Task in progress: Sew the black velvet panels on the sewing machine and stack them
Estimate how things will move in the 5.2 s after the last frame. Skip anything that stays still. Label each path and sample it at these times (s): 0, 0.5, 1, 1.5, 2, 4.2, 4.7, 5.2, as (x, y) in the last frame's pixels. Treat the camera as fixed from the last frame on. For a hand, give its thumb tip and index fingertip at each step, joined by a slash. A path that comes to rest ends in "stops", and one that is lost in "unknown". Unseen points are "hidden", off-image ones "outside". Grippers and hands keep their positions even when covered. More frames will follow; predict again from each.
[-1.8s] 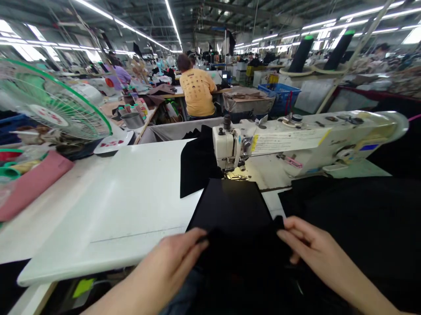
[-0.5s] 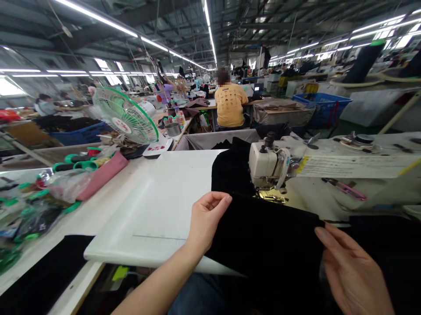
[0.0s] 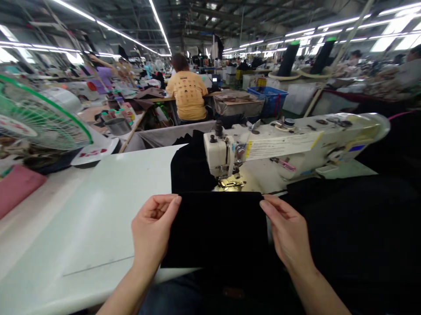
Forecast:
black velvet panel: (217, 229) (224, 236) (195, 245) (200, 249) (201, 228) (176, 166) (180, 174) (180, 174)
left hand: (182, 198)/(176, 200) (185, 201)/(177, 202) (154, 210)/(145, 208) (214, 196)/(215, 198) (215, 185)/(214, 185) (198, 169)/(196, 164) (196, 212)/(200, 204) (201, 229)/(206, 217)
right hand: (261, 202)/(262, 198) (261, 198)/(263, 197) (254, 239)/(257, 237) (245, 271)/(242, 274) (247, 249)/(238, 249) unknown

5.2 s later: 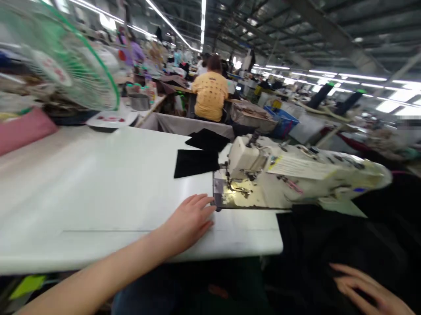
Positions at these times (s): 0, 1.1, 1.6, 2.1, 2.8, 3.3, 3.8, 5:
black velvet panel: hidden (396, 231) (283, 239) (243, 242) (233, 227) (238, 230) (234, 231) (208, 231)
left hand: (209, 220)/(215, 211) (301, 202)/(285, 194) unknown
right hand: (337, 277)/(330, 274) (400, 262)/(325, 205) unknown

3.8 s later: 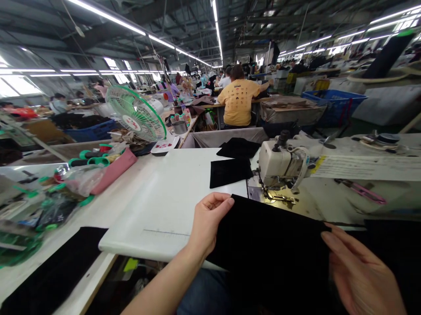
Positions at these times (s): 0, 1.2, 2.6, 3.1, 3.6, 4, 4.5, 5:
black velvet panel: (270, 245) (244, 240) (247, 183) (243, 166) (222, 184) (224, 215) stops
thin sewing thread: hidden hidden hidden hidden hidden hidden (278, 180) (310, 156)
left hand: (237, 200)/(232, 200) (259, 194)/(261, 194) (272, 222)/(276, 222) (263, 193)/(268, 196) (244, 203)/(245, 191) (271, 174)/(276, 164) (274, 182)/(285, 183) (304, 164)/(299, 171)

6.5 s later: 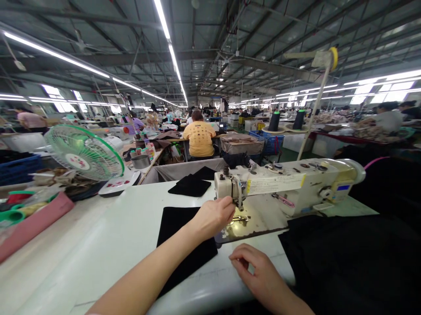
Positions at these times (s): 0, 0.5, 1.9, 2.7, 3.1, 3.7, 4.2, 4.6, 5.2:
pink thread snips: (285, 199) (285, 199) (280, 197) (284, 199) (243, 227) (247, 216) (222, 241) hidden hidden
thin sewing thread: (234, 205) (234, 190) (227, 211) (221, 203) (226, 209) (226, 215) (219, 241) (233, 214) (235, 202)
left hand: (234, 209)/(232, 213) (234, 190)/(233, 195) (227, 210)/(229, 212) (219, 206)/(221, 206) (223, 207)/(225, 209) (219, 213)/(222, 217) (218, 249)/(225, 247) (237, 208)/(232, 219) (235, 207)/(235, 202)
right hand: (233, 260)/(230, 265) (233, 264)/(229, 271) (277, 204)/(280, 198) (281, 204)/(283, 208) (244, 216)/(233, 230) (235, 210)/(239, 224) (227, 252)/(219, 250) outside unknown

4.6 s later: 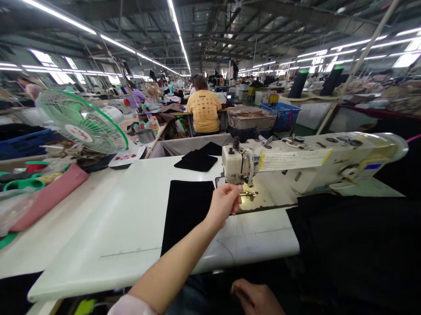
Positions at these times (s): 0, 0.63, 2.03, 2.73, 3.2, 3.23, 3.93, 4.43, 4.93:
pink thread snips: hidden hidden hidden (306, 281) outside outside (292, 284) (276, 234) (266, 204)
thin sewing thread: (241, 190) (244, 178) (236, 197) hidden hidden hidden (275, 268) (259, 243) (230, 187)
left hand: (245, 184)/(239, 194) (244, 182)/(244, 178) (238, 205)/(237, 208) (280, 273)/(280, 280) (276, 272)/(272, 275) (276, 274)/(273, 276) (269, 265)/(271, 270) (256, 243)/(256, 248) (227, 188)/(228, 193)

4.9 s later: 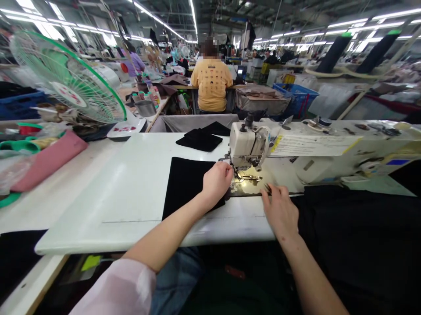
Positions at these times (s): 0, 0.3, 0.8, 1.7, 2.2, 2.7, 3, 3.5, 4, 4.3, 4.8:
pink thread snips: (268, 189) (267, 191) (283, 189) (280, 190) (264, 178) (252, 171) (281, 208) (283, 214) (273, 211) (265, 213) (255, 208)
thin sewing thread: (234, 169) (234, 169) (234, 168) (234, 167) (235, 167) (237, 171) (256, 208) (261, 216) (253, 209) stops
left hand: (229, 170)/(231, 175) (231, 169)/(232, 172) (232, 169)/(231, 172) (232, 170)/(232, 173) (233, 168)/(234, 172) (232, 171)/(234, 174) (253, 211)/(262, 212) (254, 221)/(251, 229) (258, 210)/(251, 218) (255, 205)/(250, 214) (256, 207)/(251, 216)
right hand: (263, 191)/(268, 186) (263, 191)/(267, 187) (277, 187)/(276, 192) (271, 186)/(275, 193) (252, 173)/(256, 176) (236, 170)/(241, 176) (256, 210)/(260, 213) (283, 211)/(275, 206) (257, 203)/(258, 210) (269, 201)/(256, 199) (257, 201)/(255, 209)

